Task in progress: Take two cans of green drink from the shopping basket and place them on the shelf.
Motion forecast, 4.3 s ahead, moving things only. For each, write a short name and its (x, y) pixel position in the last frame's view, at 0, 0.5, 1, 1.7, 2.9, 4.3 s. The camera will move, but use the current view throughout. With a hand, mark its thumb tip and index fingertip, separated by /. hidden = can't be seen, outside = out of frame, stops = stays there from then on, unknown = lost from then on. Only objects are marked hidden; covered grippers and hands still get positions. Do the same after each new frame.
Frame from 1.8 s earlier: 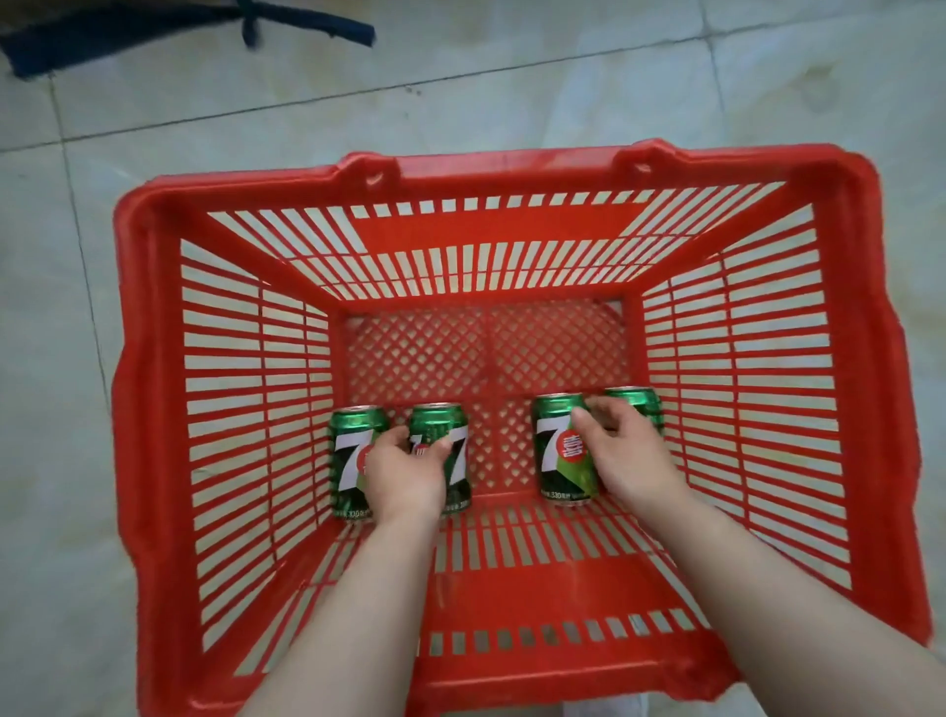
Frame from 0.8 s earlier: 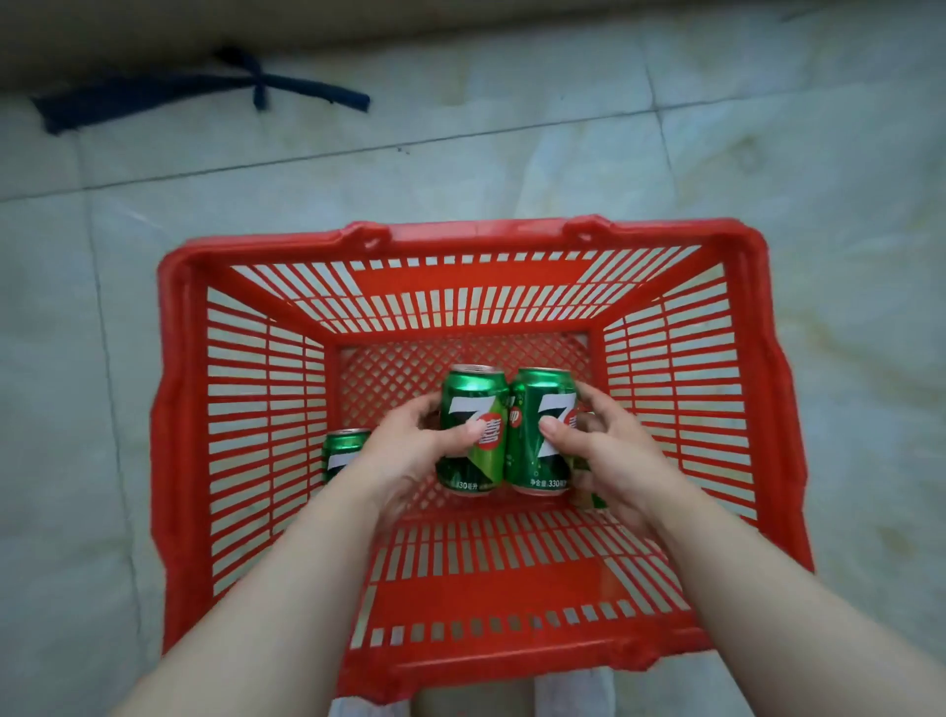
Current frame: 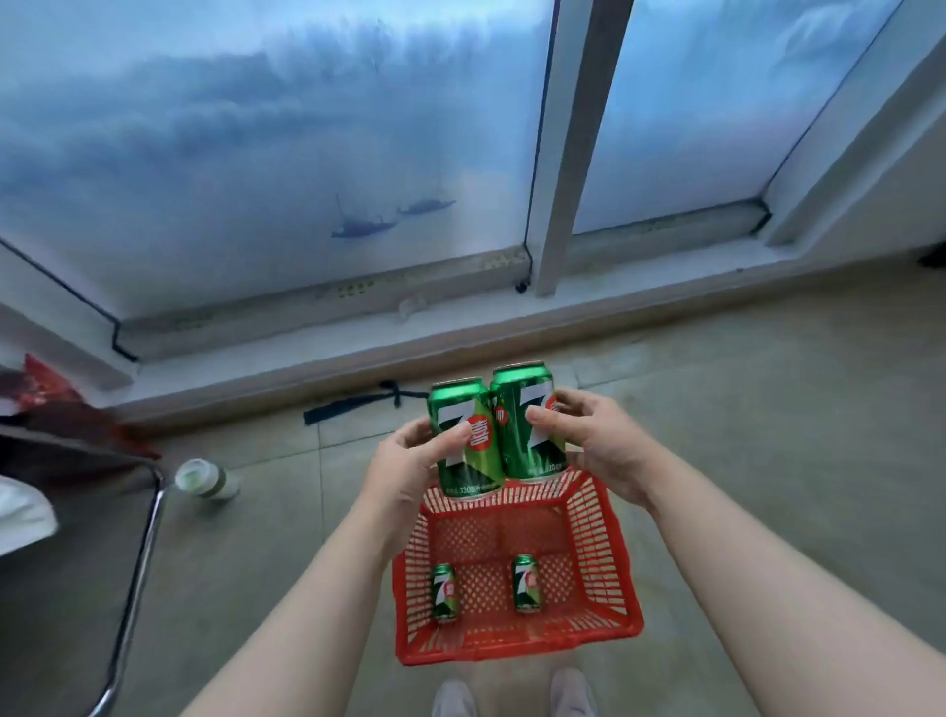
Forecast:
green 7Up can: (464, 438) (299, 291) hidden hidden hidden hidden
green 7Up can: (528, 421) (498, 272) outside hidden hidden hidden
left hand: (474, 432)/(463, 422) (324, 217)/(349, 247) unknown
right hand: (528, 416)/(523, 405) (474, 208)/(485, 235) unknown

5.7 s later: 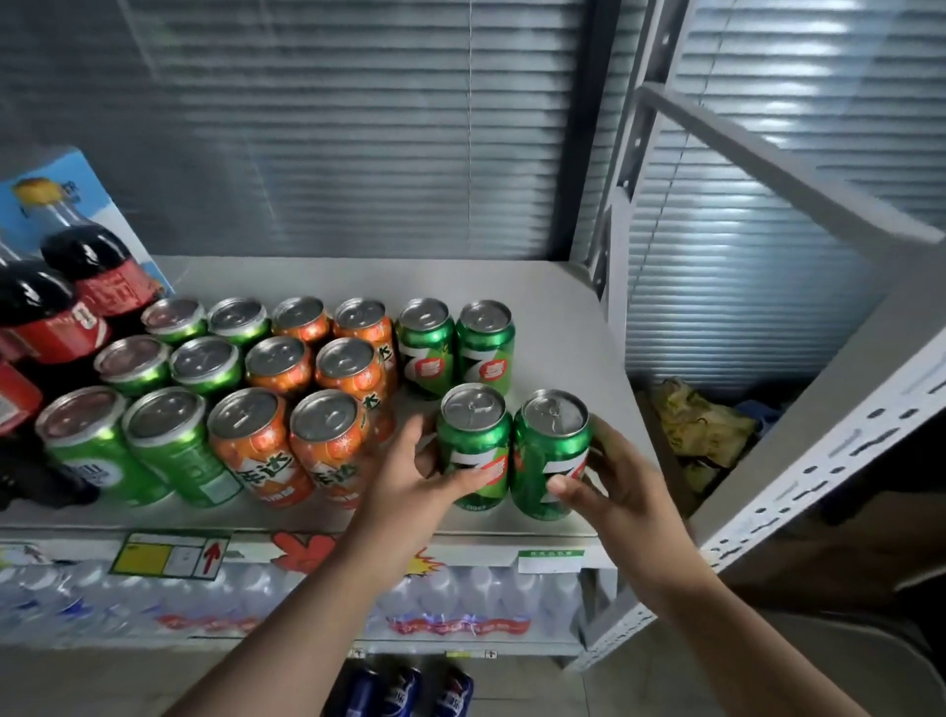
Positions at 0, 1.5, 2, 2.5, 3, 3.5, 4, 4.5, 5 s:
green 7Up can: (473, 445) (438, 399) (429, 390) (429, 390) (429, 391) (429, 391) (427, 411) stops
green 7Up can: (550, 452) (505, 406) (496, 400) (495, 397) (495, 398) (495, 399) (510, 414) stops
left hand: (492, 485)/(472, 421) (443, 438)/(402, 413) (438, 428)/(397, 409) (433, 430)/(396, 409) (430, 426)/(393, 408) (433, 430)/(389, 411) (461, 456)/(421, 430) unknown
right hand: (550, 490)/(555, 423) (495, 445)/(517, 403) (485, 440)/(511, 403) (474, 435)/(514, 394) (467, 434)/(522, 399) (465, 437)/(522, 396) (584, 436)/(580, 441) unknown

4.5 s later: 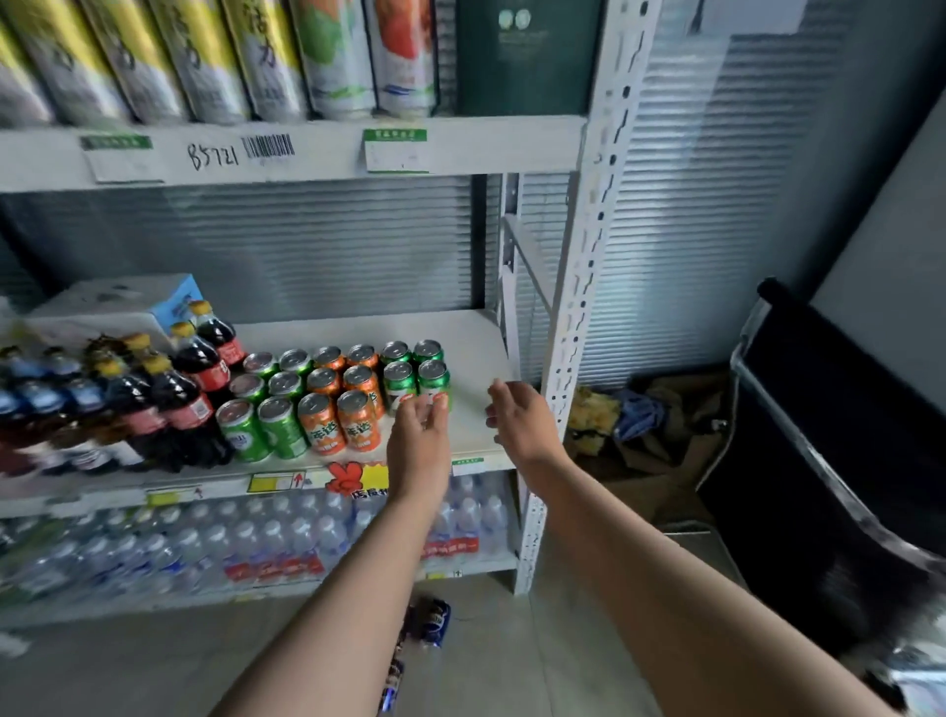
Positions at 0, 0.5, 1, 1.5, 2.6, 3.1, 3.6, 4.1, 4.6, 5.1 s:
left hand: (440, 395)/(434, 397) (500, 382)/(506, 396) (675, 456)/(686, 483) outside unknown
right hand: (489, 378)/(483, 400) (564, 388)/(545, 412) (776, 528)/(731, 548) outside unknown

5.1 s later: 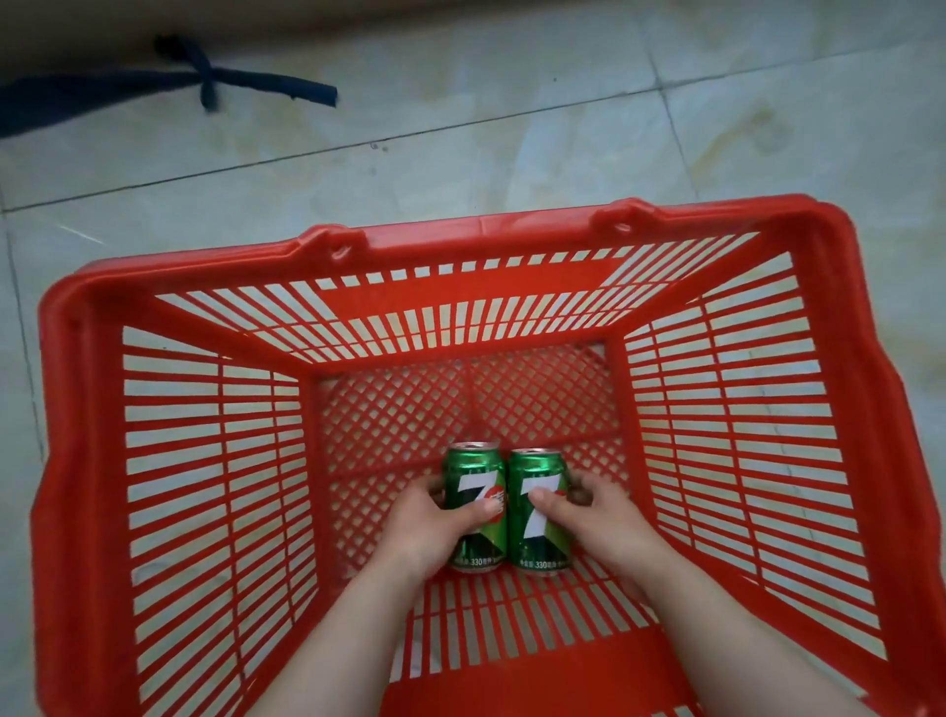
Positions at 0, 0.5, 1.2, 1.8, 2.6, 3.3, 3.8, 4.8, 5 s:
green 7Up can: (475, 506) (469, 486) hidden hidden hidden hidden hidden hidden hidden
green 7Up can: (538, 510) (559, 491) hidden hidden hidden hidden hidden hidden hidden
left hand: (500, 507)/(467, 485) (494, 486)/(458, 461) unknown
right hand: (528, 490)/(539, 471) (560, 465)/(558, 444) unknown

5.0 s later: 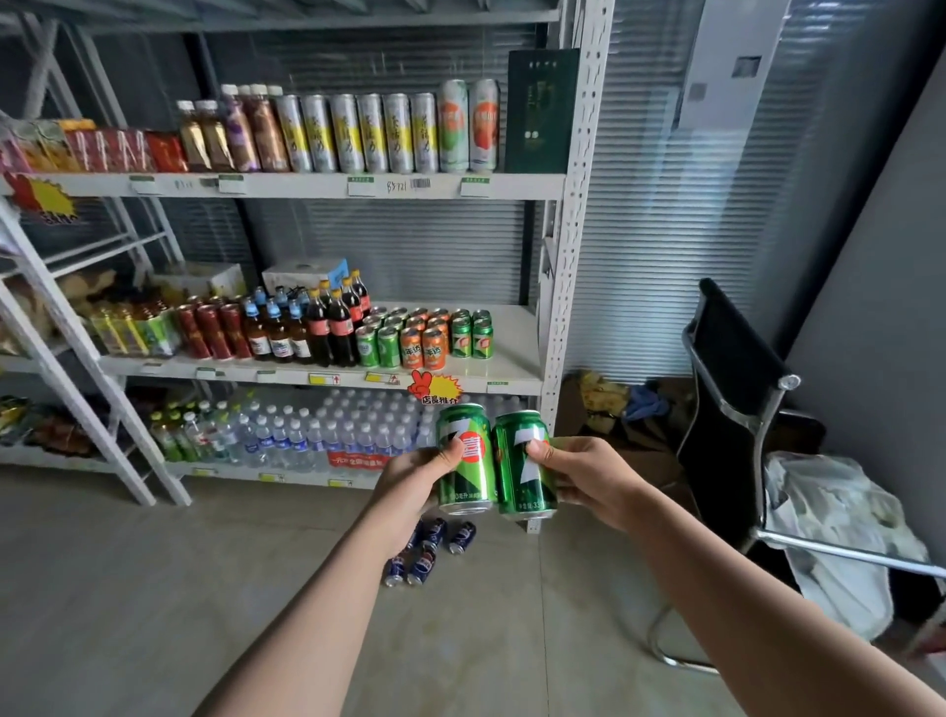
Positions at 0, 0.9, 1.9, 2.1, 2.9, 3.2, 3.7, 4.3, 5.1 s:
green 7Up can: (466, 458) (455, 321) (465, 346) (466, 347) (463, 352) stops
green 7Up can: (525, 464) (488, 332) (489, 348) (490, 352) (488, 353) (483, 353) stops
left hand: (464, 441)/(466, 450) (461, 304)/(461, 311) (475, 351)/(466, 344) (476, 351)/(466, 342) (465, 361)/(452, 353) (457, 363)/(446, 357) stops
right hand: (524, 448)/(524, 467) (480, 312)/(485, 332) (483, 348)/(487, 337) (481, 351)/(489, 340) (482, 365)/(486, 350) (477, 365)/(482, 350) (471, 363)/(481, 349) (473, 366)/(480, 334) (472, 361)/(486, 341)

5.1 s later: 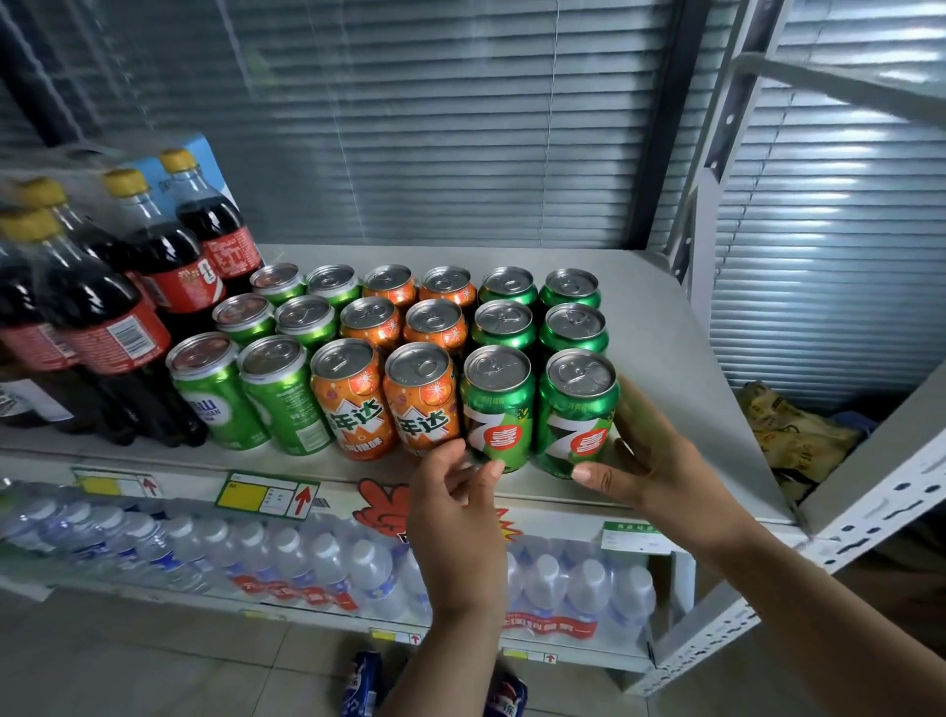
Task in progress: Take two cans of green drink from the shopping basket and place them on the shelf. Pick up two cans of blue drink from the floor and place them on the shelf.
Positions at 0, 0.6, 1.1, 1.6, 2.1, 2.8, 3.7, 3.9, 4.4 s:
blue Pepsi can: (417, 695) (417, 695) (417, 695) (417, 695) outside outside outside outside (659, 546)
blue Pepsi can: (507, 696) (507, 696) (507, 696) (507, 696) (503, 706) (519, 710) (588, 678) (630, 659) (786, 579)
left hand: (493, 458)/(469, 442) (408, 540)/(402, 516) outside (448, 688)/(438, 668) (457, 692)/(451, 680) (484, 716)/(483, 699) outside/(530, 684) outside/(555, 687) (671, 688)/(665, 576)
right hand: (566, 485)/(595, 378) (613, 534)/(628, 499) outside (515, 709)/(522, 699) (509, 702)/(519, 710) outside/(510, 709) outside/(583, 689) outside/(622, 676) (818, 680)/(779, 583)

